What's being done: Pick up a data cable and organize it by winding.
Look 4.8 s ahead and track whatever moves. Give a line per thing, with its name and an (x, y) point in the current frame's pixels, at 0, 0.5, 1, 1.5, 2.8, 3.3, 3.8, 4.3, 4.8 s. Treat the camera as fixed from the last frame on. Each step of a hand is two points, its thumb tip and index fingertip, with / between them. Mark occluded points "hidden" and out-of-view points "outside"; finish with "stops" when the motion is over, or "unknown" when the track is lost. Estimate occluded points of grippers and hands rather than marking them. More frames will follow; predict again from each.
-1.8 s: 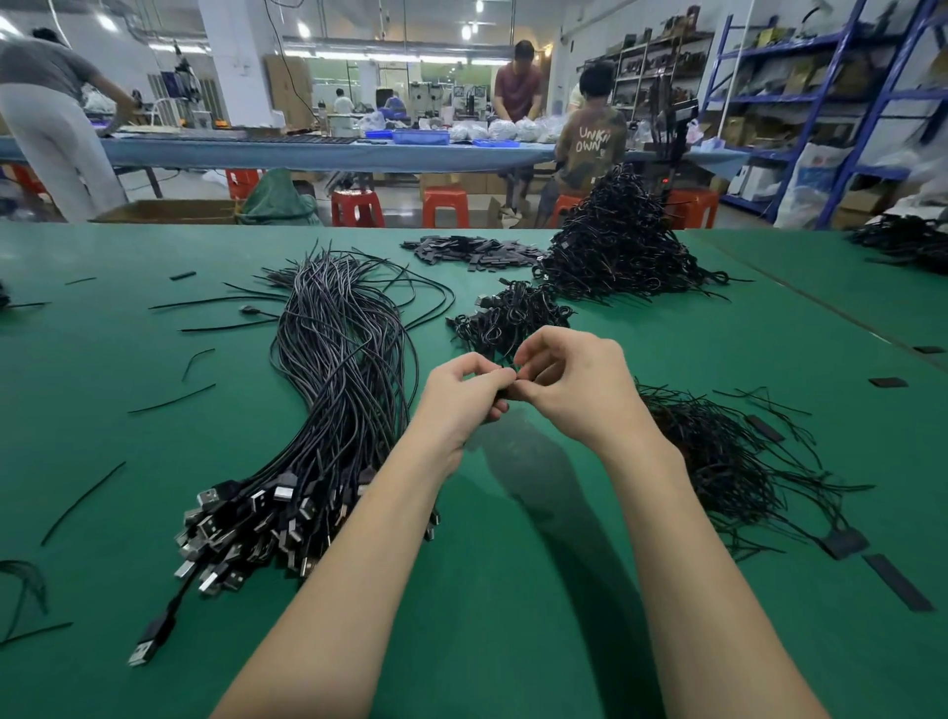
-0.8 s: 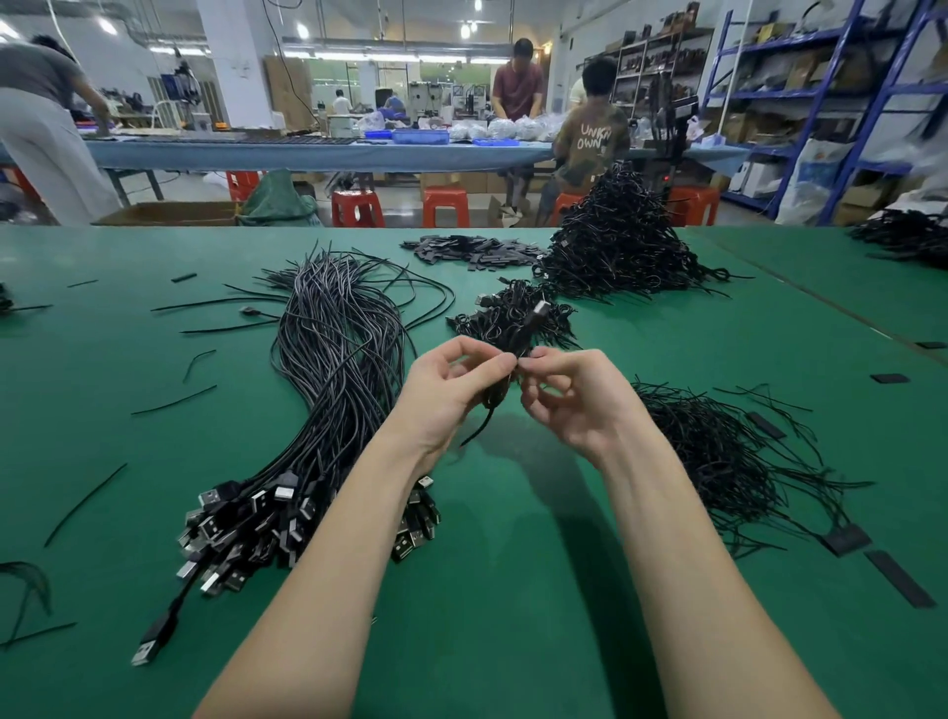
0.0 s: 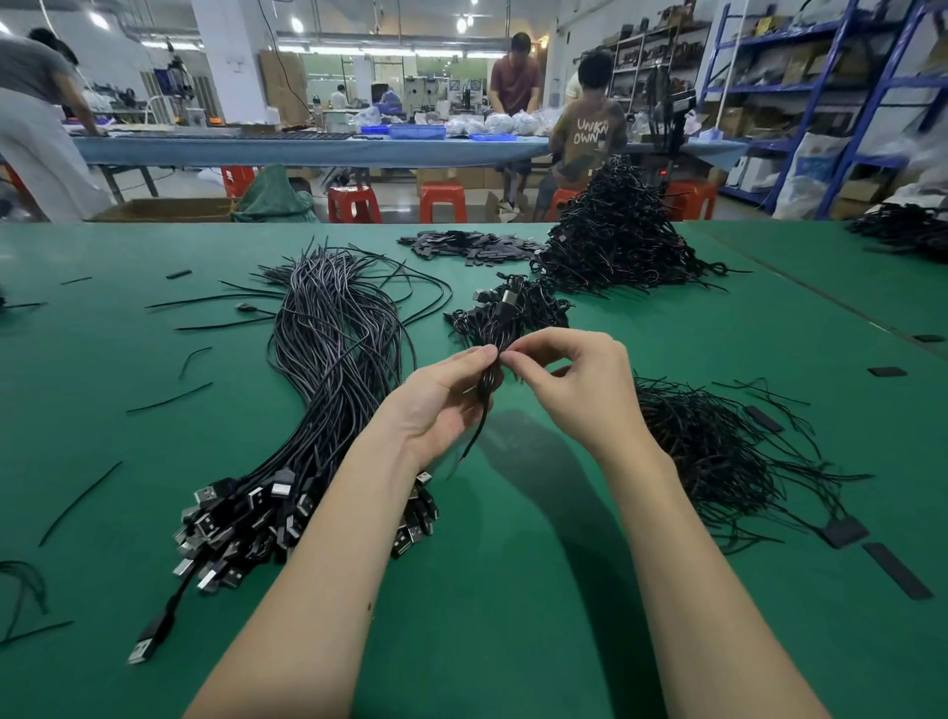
black USB cable: (490, 365) (475, 382) (480, 377) (492, 373) (487, 300) hidden hidden hidden hidden
black USB cable: hidden hidden hidden hidden hidden hidden hidden (420, 466) (501, 380)
black twist tie: (499, 354) (489, 373) (489, 374) (502, 368) hidden hidden hidden hidden hidden
left hand: (500, 355)/(502, 358) (488, 371)/(483, 383) (489, 369)/(481, 366) (499, 366)/(493, 364) (486, 292)/(483, 295) (473, 324)/(481, 336) (453, 358)/(467, 382) (443, 357)/(461, 384) (506, 380)/(494, 412)
right hand: (506, 353)/(503, 355) (495, 380)/(496, 370) (494, 380)/(495, 372) (495, 379)/(499, 385) (509, 391)/(500, 410) (505, 403)/(499, 419) (420, 471)/(418, 464) (439, 470)/(428, 469) (528, 364)/(521, 363)

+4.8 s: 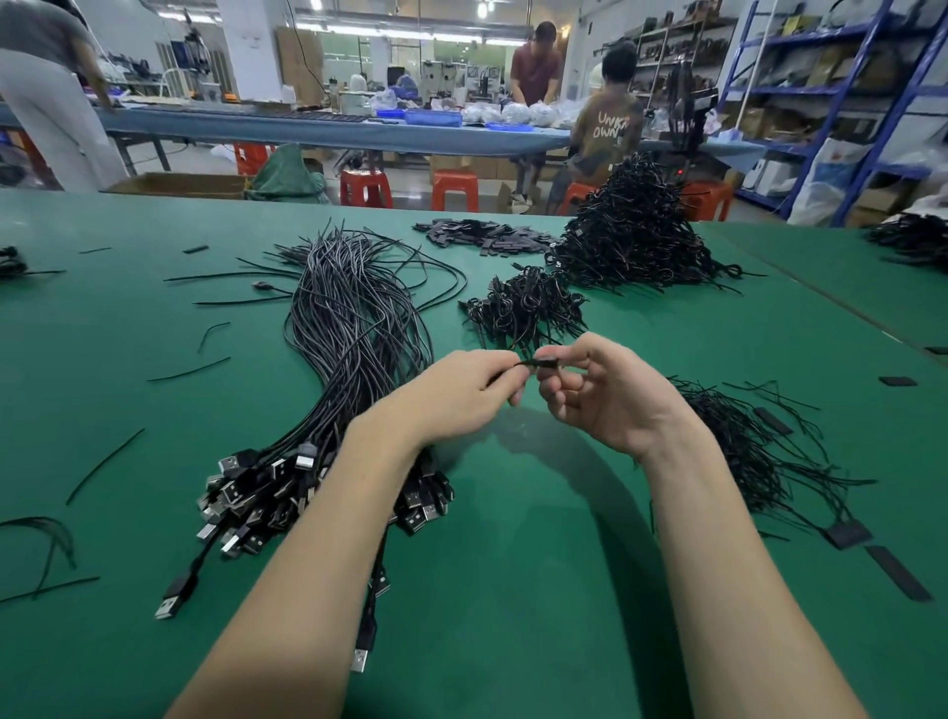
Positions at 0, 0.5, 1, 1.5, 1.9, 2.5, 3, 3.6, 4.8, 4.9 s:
black USB cable: (518, 366) (506, 365) (505, 391) (477, 341) (518, 392) (478, 336) (508, 397) (485, 346) (528, 339) (523, 340)
left hand: (523, 367)/(509, 398) (465, 280)/(469, 299) (503, 296)/(520, 325) (460, 287)/(516, 287) (528, 359)/(554, 402) (476, 292)/(534, 300) (518, 363)/(534, 406) (474, 301)/(503, 325) (514, 313)/(529, 344) (508, 309)/(523, 340)
right hand: (546, 352)/(539, 351) (522, 330)/(498, 414) (539, 398)/(537, 400) (507, 431)/(521, 418) (548, 355)/(556, 347) (489, 403)/(506, 435) (548, 357)/(550, 344) (488, 398)/(478, 393) (534, 334)/(535, 332) (529, 331)/(529, 331)

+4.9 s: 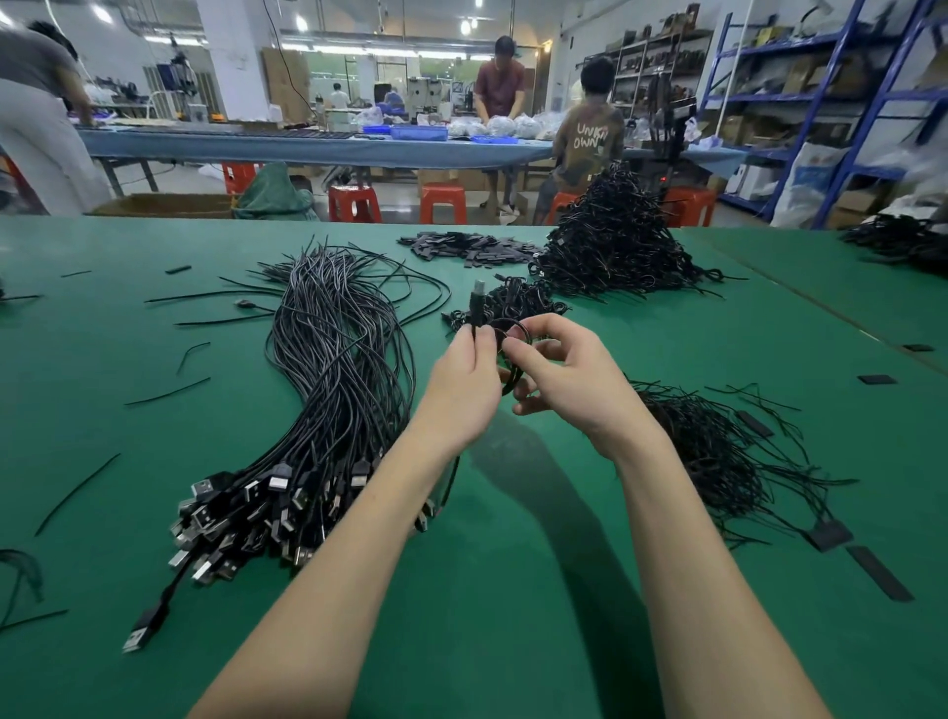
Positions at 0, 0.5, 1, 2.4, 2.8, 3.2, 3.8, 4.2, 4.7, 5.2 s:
black USB cable: (501, 353) (506, 361) (509, 359) (493, 397) (495, 397) (494, 396) (497, 393) (501, 396) (497, 385) (533, 418)
black twist tie: hidden hidden hidden (561, 389) (575, 378) (565, 377) (530, 359) (504, 396) (509, 391) (532, 402)
left hand: (485, 322)/(501, 353) (503, 366)/(504, 380) (501, 376)/(506, 388) (481, 412)/(484, 401) (482, 412)/(481, 400) (481, 412)/(482, 399) (486, 407)/(485, 396) (484, 401)/(488, 396) (485, 380)/(487, 385) (525, 410)/(509, 411)
right hand: (507, 344)/(507, 344) (515, 363)/(497, 365) (504, 358)/(500, 357) (583, 391)/(573, 387) (587, 375)/(578, 370) (576, 350)/(580, 351) (538, 347)/(540, 349) (508, 385)/(514, 392) (514, 389)/(514, 397) (532, 417)/(538, 415)

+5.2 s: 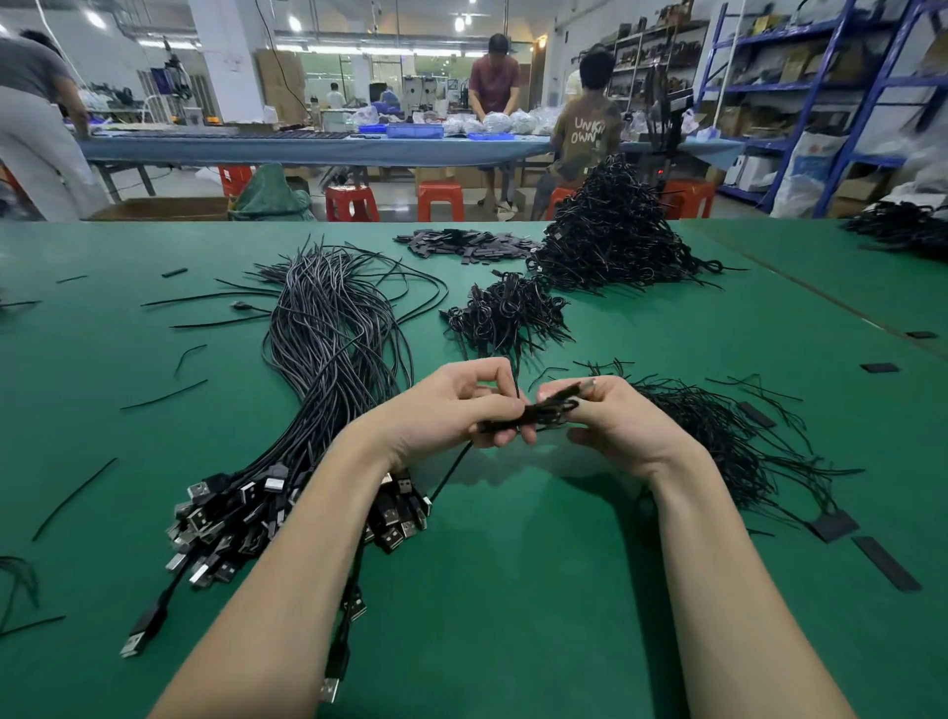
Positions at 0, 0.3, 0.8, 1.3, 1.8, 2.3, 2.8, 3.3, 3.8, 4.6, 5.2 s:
black USB cable: (530, 414) (526, 427) (478, 367) (476, 373) (472, 362) (461, 361) (467, 351) (466, 356) (464, 354) (465, 357) (482, 296)
black twist tie: (529, 397) (514, 403) (493, 361) (491, 361) (483, 352) (471, 360) (479, 353) (480, 353) (480, 352) (481, 355) hidden
left hand: (522, 406)/(506, 408) (506, 424)/(507, 423) (489, 377)/(487, 361) (489, 373)/(498, 363) (483, 350)/(475, 347) (475, 343)/(456, 344) (480, 349)/(462, 347) (480, 347)/(462, 345) (479, 345)/(461, 342) (474, 344)/(460, 340) (487, 294)/(474, 286)
right hand: (530, 413)/(536, 411) (510, 397)/(523, 403) (497, 364)/(503, 370) (493, 356)/(501, 360) (484, 352)/(488, 362) (480, 370)/(488, 342) (481, 356)/(479, 362) (481, 359)/(476, 364) (478, 361)/(479, 367) (480, 361)/(482, 367) (553, 398)/(557, 401)

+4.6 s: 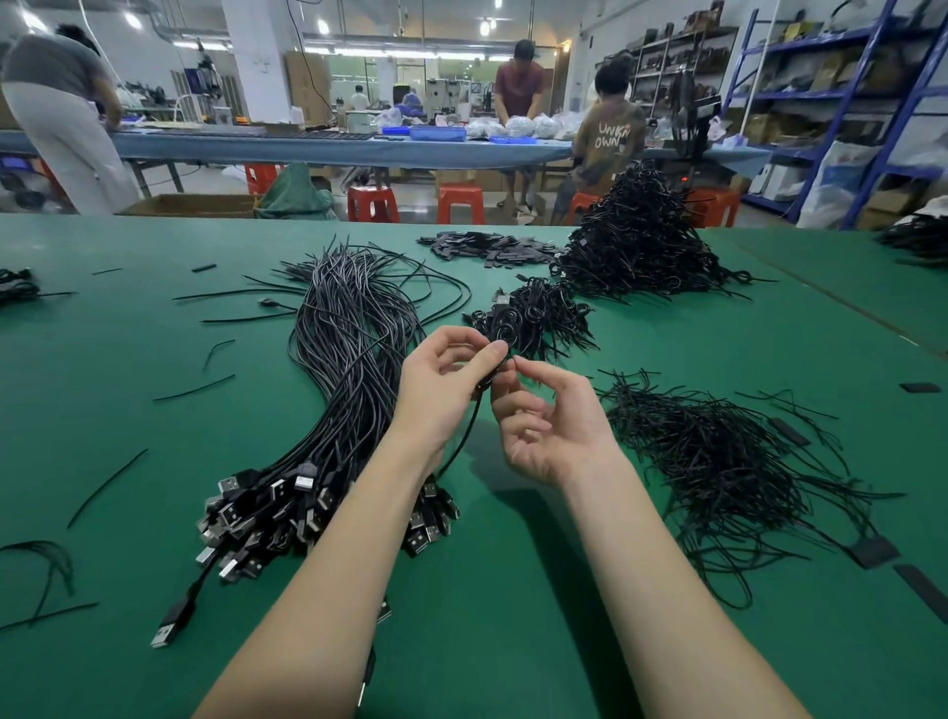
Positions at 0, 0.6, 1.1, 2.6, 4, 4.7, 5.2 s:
black USB cable: (493, 360) (508, 299) (514, 305) hidden hidden hidden hidden
black USB cable: hidden hidden hidden (518, 324) (485, 360) (479, 359) (503, 393)
left hand: (503, 347)/(488, 343) (513, 297)/(500, 289) (527, 304)/(516, 292) (522, 290)/(523, 344) (479, 322)/(526, 344) (486, 312)/(494, 338) (514, 349)/(541, 401)
right hand: (509, 365)/(511, 371) (578, 405)/(582, 408) (578, 407)/(580, 408) (553, 342)/(495, 399) (520, 359)/(523, 355) (522, 418)/(547, 434) (581, 323)/(575, 312)

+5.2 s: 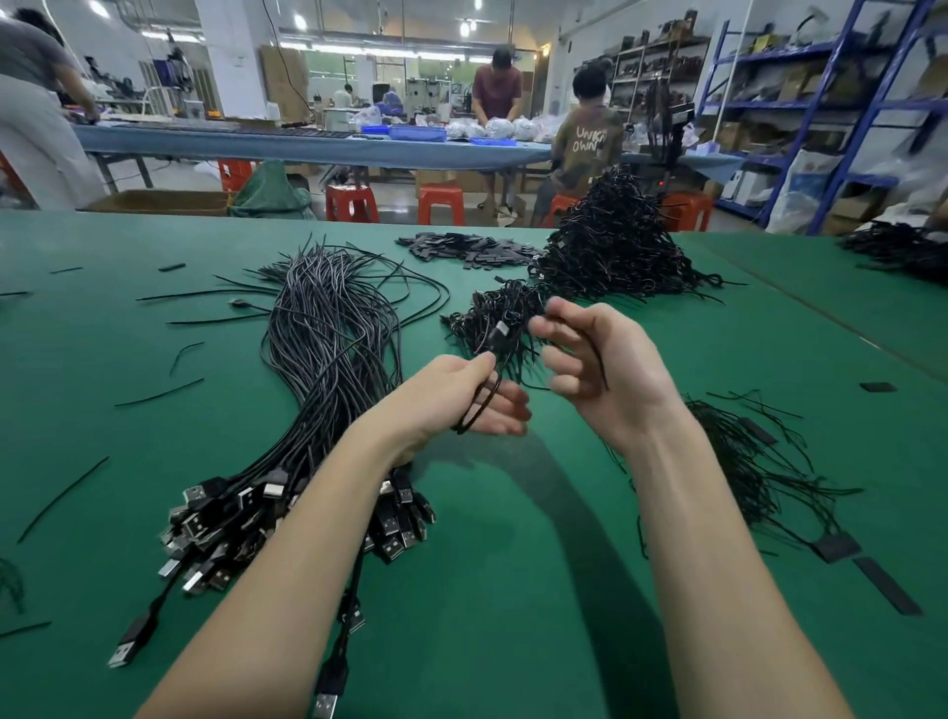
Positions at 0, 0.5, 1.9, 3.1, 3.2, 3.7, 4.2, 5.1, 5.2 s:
black USB cable: (480, 397) (452, 371) (525, 371) (506, 365) (505, 365) (500, 366) (492, 370) stops
black twist tie: hidden hidden hidden (586, 408) (590, 407) (556, 333) (501, 364) (512, 362) (505, 356)
left hand: (491, 353)/(518, 405) (447, 314)/(448, 340) (508, 366)/(509, 370) (492, 372)/(490, 371) (491, 372)/(489, 371) (483, 374)/(485, 373) (478, 357)/(476, 372) (510, 372)/(504, 377) (505, 366)/(499, 365)
right hand: (556, 328)/(550, 317) (493, 401)/(481, 404) (532, 340)/(541, 361) (597, 414)/(593, 416) (614, 419)/(589, 407) (561, 323)/(574, 301) (507, 367)/(514, 346) (516, 359)/(544, 356) (512, 352)/(542, 352)

